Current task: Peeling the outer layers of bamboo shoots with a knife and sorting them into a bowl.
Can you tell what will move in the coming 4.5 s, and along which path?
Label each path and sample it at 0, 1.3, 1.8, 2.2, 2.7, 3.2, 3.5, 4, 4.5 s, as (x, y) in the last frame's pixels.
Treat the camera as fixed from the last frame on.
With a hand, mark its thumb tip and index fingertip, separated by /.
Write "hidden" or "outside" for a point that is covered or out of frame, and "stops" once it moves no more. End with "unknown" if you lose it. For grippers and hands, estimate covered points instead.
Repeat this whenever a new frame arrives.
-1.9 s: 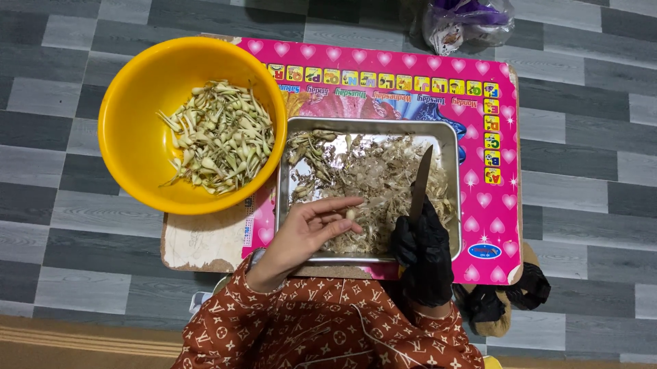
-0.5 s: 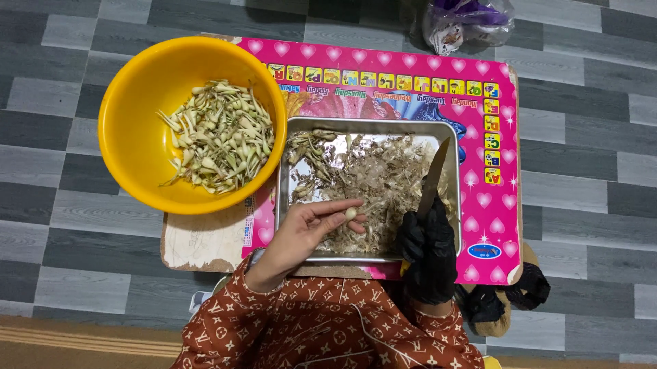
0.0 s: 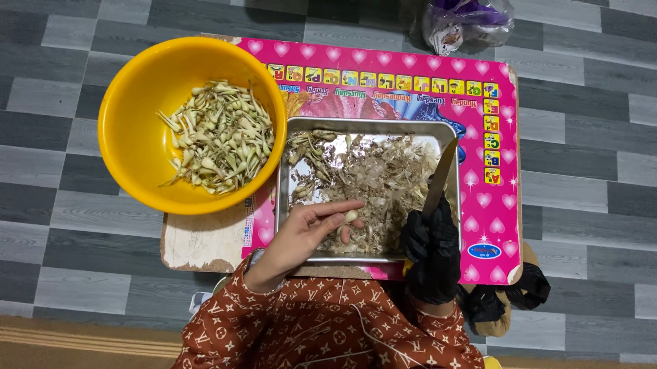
small kitchen knife: (438, 182) (351, 213) (351, 217) (364, 217) (363, 219) (359, 214) (370, 225) (370, 227) (360, 218)
left hand: (342, 218)/(360, 204) (349, 230)/(350, 197) (346, 231)/(347, 197) (350, 225)/(351, 198) (350, 223)/(353, 197) (347, 225)/(355, 214) (347, 225)/(361, 221) (345, 220)/(354, 215) (338, 228)/(352, 214)
right hand: (440, 204)/(429, 225) (367, 245)/(361, 223) (366, 248)/(362, 226) (376, 244)/(369, 211) (372, 248)/(370, 207) (374, 244)/(369, 222) (382, 245)/(367, 222) (376, 248)/(366, 210) (375, 249)/(368, 217)

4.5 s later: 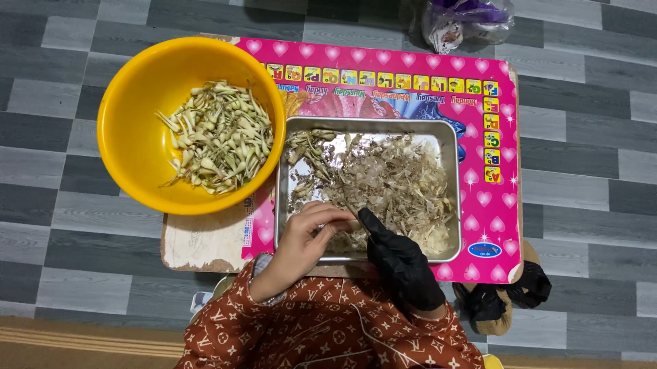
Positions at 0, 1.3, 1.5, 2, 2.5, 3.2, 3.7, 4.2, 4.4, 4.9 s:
small kitchen knife: (358, 218) (377, 205) (367, 222) (359, 213) (362, 215) (370, 209) (356, 219) (353, 214) (357, 207) (369, 205)
small pale bamboo shoot: (351, 224) (354, 218) (355, 219) (351, 223) (357, 228) (359, 220) (351, 228) (357, 232) (360, 229) (365, 226)
left hand: (336, 229)/(351, 214) (346, 218)/(356, 214) (347, 221)/(359, 217) (350, 224)/(361, 221) (355, 229)/(362, 231) (353, 224)/(361, 232) (347, 234)/(357, 231) (358, 234)/(360, 253) (360, 231)/(364, 246) (362, 228)/(366, 221)
right hand: (374, 249)/(366, 217) (382, 232)/(369, 207) (373, 245)/(367, 211) (370, 244)/(369, 223) (374, 242)/(374, 221) (378, 237)/(370, 216) (373, 247)/(368, 213) (374, 245)/(369, 214) (374, 242)/(371, 212) (371, 240)/(361, 220)

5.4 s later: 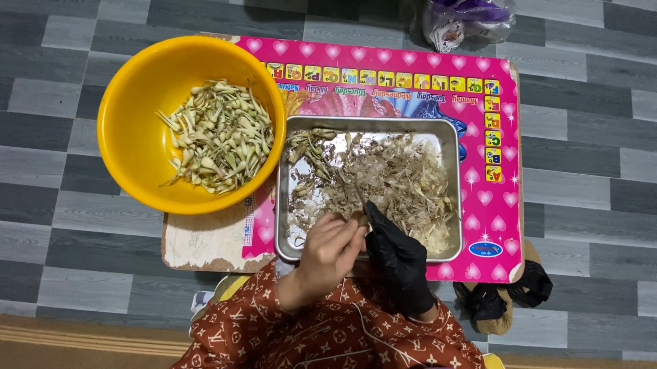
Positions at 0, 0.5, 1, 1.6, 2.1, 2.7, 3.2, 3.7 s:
small kitchen knife: (363, 205) (388, 205) (355, 212) (351, 214) (372, 214) (357, 217) (358, 201) (370, 192)
small pale bamboo shoot: (361, 221) (356, 213) (350, 223) (349, 223) (352, 218) (348, 223) (360, 223) hidden
left hand: (364, 231)/(365, 237) (356, 223)/(369, 216) (354, 227)/(352, 254) (353, 228)/(348, 257) (351, 227)/(359, 243) (349, 226)/(351, 252) (361, 235)/(369, 242) (265, 170)/(246, 145)
right hand: (375, 238)/(371, 211) (395, 228)/(385, 193) (373, 240)/(367, 214) (367, 244)/(361, 218) (379, 243)/(373, 216) (372, 242)/(368, 211) (373, 235)/(372, 211) (383, 231)/(378, 194)

